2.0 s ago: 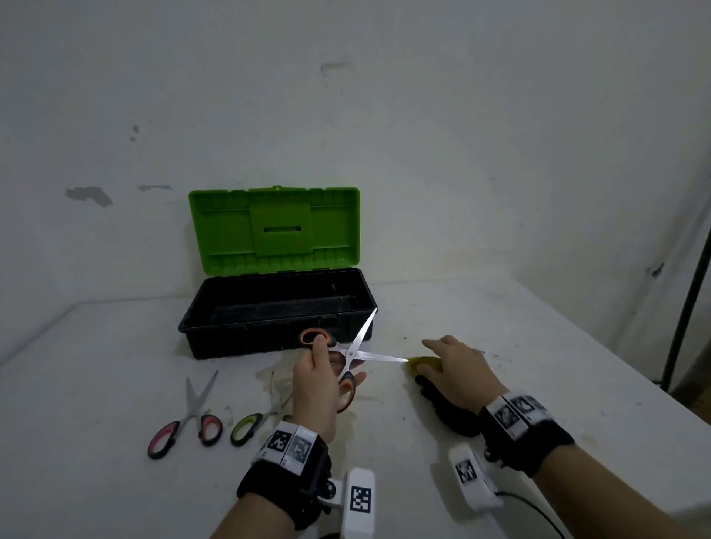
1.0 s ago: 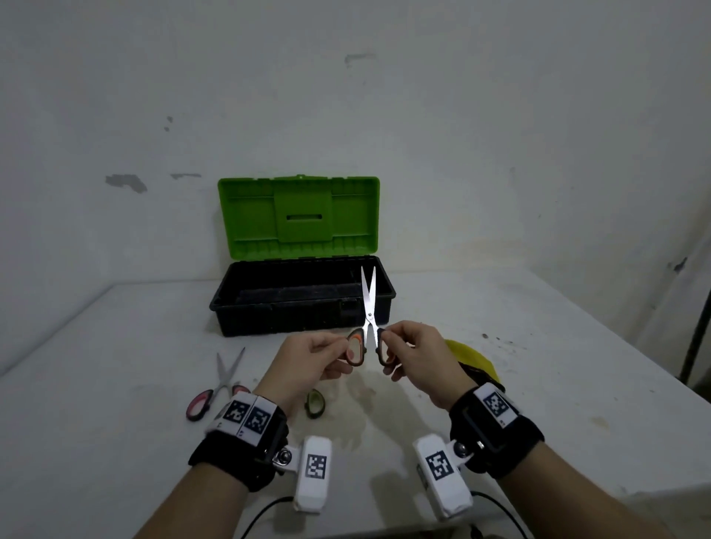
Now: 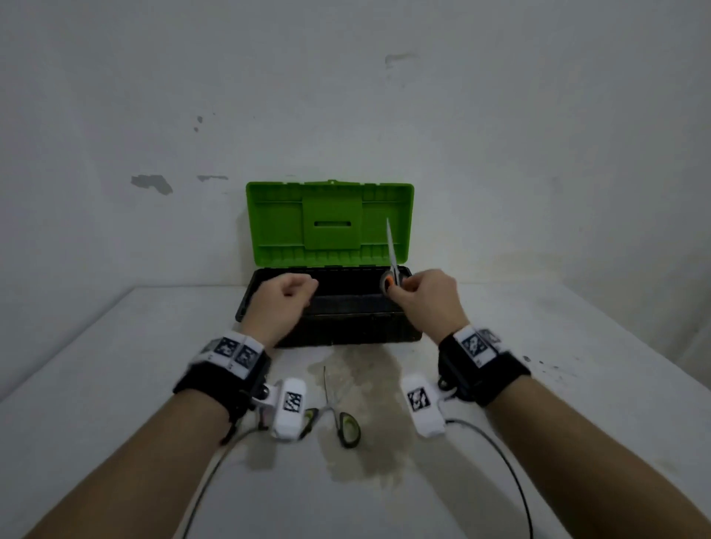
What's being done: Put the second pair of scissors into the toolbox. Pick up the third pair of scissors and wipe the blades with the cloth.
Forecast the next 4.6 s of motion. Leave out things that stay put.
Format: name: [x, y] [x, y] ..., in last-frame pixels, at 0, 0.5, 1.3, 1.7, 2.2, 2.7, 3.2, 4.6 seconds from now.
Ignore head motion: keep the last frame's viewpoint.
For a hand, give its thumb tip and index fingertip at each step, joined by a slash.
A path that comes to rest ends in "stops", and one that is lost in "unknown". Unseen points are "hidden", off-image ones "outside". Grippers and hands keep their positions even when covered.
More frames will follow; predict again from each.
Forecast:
orange-handled scissors: [394, 269] [358, 299] hidden hidden hidden hidden hidden hidden
green-handled scissors: [330, 409] [330, 409] [330, 409] [330, 409] [331, 408] [364, 390] [388, 401] [425, 391]
yellow and black cloth: [539, 406] [539, 406] [539, 406] [539, 406] [507, 407] [510, 411] [476, 443] [468, 440]
left hand: [314, 280]/[313, 281] [245, 289]/[249, 298] [250, 291]/[250, 295] [325, 371]/[320, 371] [320, 416]/[309, 427] [365, 398]/[359, 410] [395, 402]/[386, 418] [430, 390]/[428, 415]
right hand: [388, 278]/[410, 308] [351, 301]/[373, 300] [359, 292]/[374, 297] [429, 362]/[431, 359] [500, 376]/[512, 382] [492, 347]/[499, 360] [458, 388]/[458, 389] [447, 392]/[435, 378]

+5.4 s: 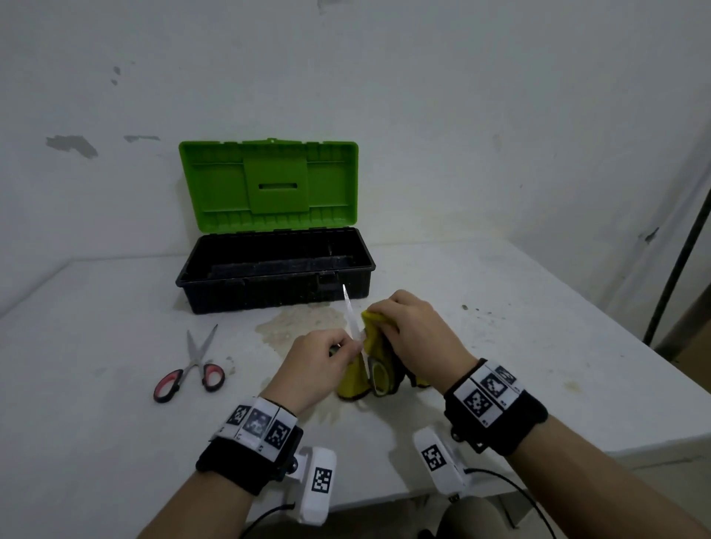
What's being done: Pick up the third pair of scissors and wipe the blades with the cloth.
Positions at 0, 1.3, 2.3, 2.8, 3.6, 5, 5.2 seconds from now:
green-handled scissors: [359, 342] [359, 342] [363, 348] [349, 339] [341, 336] [336, 338] [336, 339]
yellow and black cloth: [380, 358] [399, 339] [397, 377] [416, 356] [414, 364] [377, 400] [374, 400]
left hand: [360, 338]/[355, 359] [359, 339]/[355, 360] [361, 346]/[357, 366] [341, 344]/[342, 349] [322, 308]/[324, 317] [333, 309]/[343, 337] [332, 308]/[334, 347]
right hand: [380, 315]/[367, 312] [397, 297]/[386, 298] [376, 327]/[371, 325] [411, 308]/[409, 311] [391, 321]/[380, 292] [357, 326]/[350, 330] [352, 332]/[345, 322]

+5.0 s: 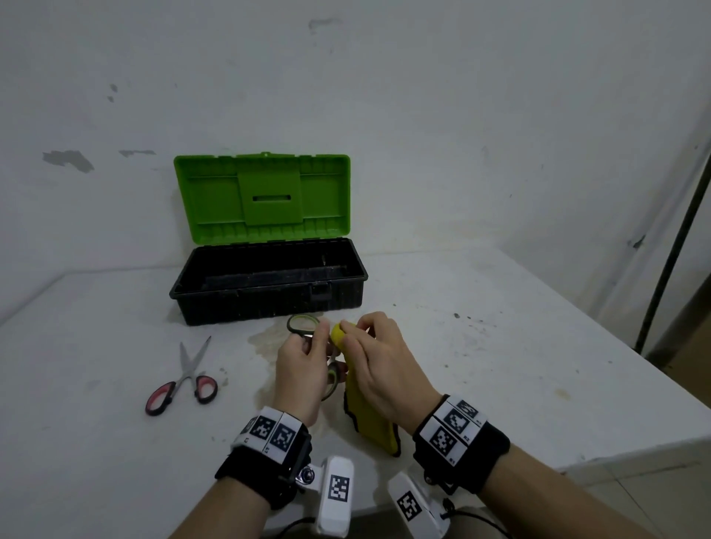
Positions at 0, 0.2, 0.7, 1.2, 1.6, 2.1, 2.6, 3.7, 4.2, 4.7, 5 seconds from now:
green-handled scissors: [328, 348] [327, 349] [322, 346] [329, 348] [332, 346] [334, 348] [340, 338] [344, 349] [332, 355] stops
yellow and black cloth: [367, 409] [364, 410] [360, 410] [374, 410] [379, 411] [382, 411] [389, 414] [383, 403] [366, 419] [386, 431] [378, 425]
left hand: [324, 319]/[335, 347] [323, 319]/[326, 357] [318, 318]/[326, 346] [322, 322]/[326, 346] [324, 319]/[326, 345] [328, 322]/[331, 346] [343, 322]/[341, 342] [332, 321]/[336, 347] [313, 319]/[340, 344] [309, 320]/[333, 339] [321, 326]/[344, 351]
right hand: [348, 336]/[341, 340] [343, 341]/[336, 332] [333, 351]/[335, 329] [345, 344]/[343, 330] [345, 332]/[345, 333] [347, 337]/[347, 340] [352, 329]/[351, 337] [364, 328]/[360, 333] [343, 355]/[341, 356] [350, 353]/[347, 358] [344, 353]/[344, 359]

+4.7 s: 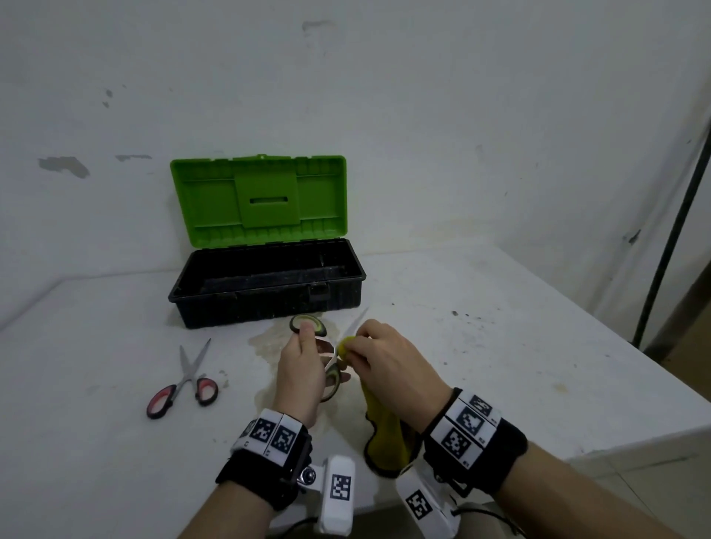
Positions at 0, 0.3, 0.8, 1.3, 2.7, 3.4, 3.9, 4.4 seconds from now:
green-handled scissors: [336, 355] [335, 355] [338, 347] [344, 354] [345, 343] [348, 354] [351, 351] [352, 347]
yellow and black cloth: [386, 428] [378, 423] [379, 422] [397, 403] [397, 409] [390, 402] [392, 395] [391, 393]
left hand: [308, 321]/[332, 339] [320, 326]/[343, 350] [314, 320]/[334, 342] [315, 316]/[335, 334] [343, 341]/[349, 344] [345, 353]/[344, 352] [349, 351]/[349, 352] [349, 348]/[349, 351]
right hand: [349, 352]/[346, 357] [343, 352]/[343, 358] [342, 363]/[339, 362] [366, 330]/[365, 338] [363, 354]/[362, 344] [360, 348]/[358, 347] [363, 332]/[360, 338] [368, 342]/[366, 335]

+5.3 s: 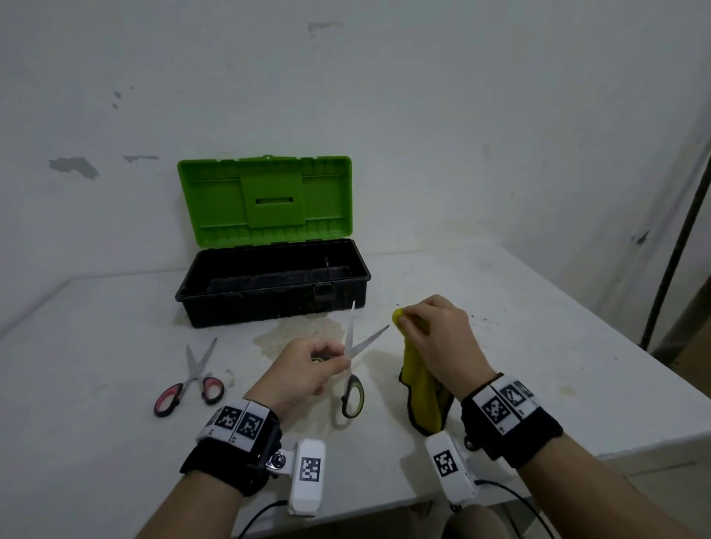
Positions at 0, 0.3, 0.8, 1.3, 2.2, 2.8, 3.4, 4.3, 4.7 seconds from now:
green-handled scissors: [350, 355] [353, 355] [336, 337] [340, 350] [341, 345] [339, 353] [334, 354] [334, 356] [339, 350]
yellow and black cloth: [422, 383] [399, 404] [389, 405] [386, 397] [389, 399] [373, 420] [370, 435] [374, 432] [391, 403]
left hand: [347, 358]/[348, 356] [345, 359]/[344, 350] [320, 318]/[324, 327] [330, 327]/[330, 340] [333, 322]/[333, 338] [316, 316]/[333, 335] [308, 318]/[328, 338] [315, 318]/[333, 338] [308, 318]/[326, 335]
right hand: [401, 317]/[399, 315] [369, 342]/[363, 341] [359, 338]/[354, 331] [367, 324]/[364, 325] [360, 339]/[358, 344] [347, 342]/[347, 350] [341, 354]/[345, 364] [340, 369]/[343, 375] [368, 334]/[367, 343]

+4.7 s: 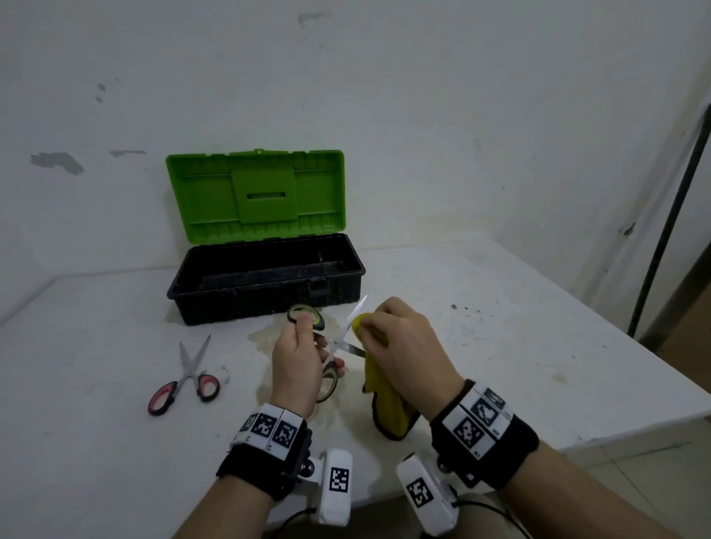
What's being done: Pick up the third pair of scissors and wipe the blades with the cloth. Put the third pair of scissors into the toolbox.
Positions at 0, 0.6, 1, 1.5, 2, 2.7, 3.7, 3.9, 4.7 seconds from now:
green-handled scissors: [336, 343] [309, 328] [331, 320] [356, 303] [348, 300] [306, 275] hidden hidden hidden
yellow and black cloth: [389, 395] [427, 389] [431, 369] [440, 348] stops
left hand: [304, 312]/[322, 329] [272, 303]/[293, 319] [294, 292]/[314, 308] [316, 280]/[341, 291] [324, 320]/[326, 313] [298, 305]/[296, 304] [176, 270]/[188, 270] [175, 271]/[187, 270] [191, 309]/[180, 302]
right hand: [364, 327]/[364, 336] [413, 322]/[412, 329] [411, 320]/[413, 317] [355, 340]/[356, 350] [360, 322]/[357, 336] [301, 290]/[312, 309] [254, 278]/[272, 276] [259, 288]/[268, 283] [316, 287]/[323, 292]

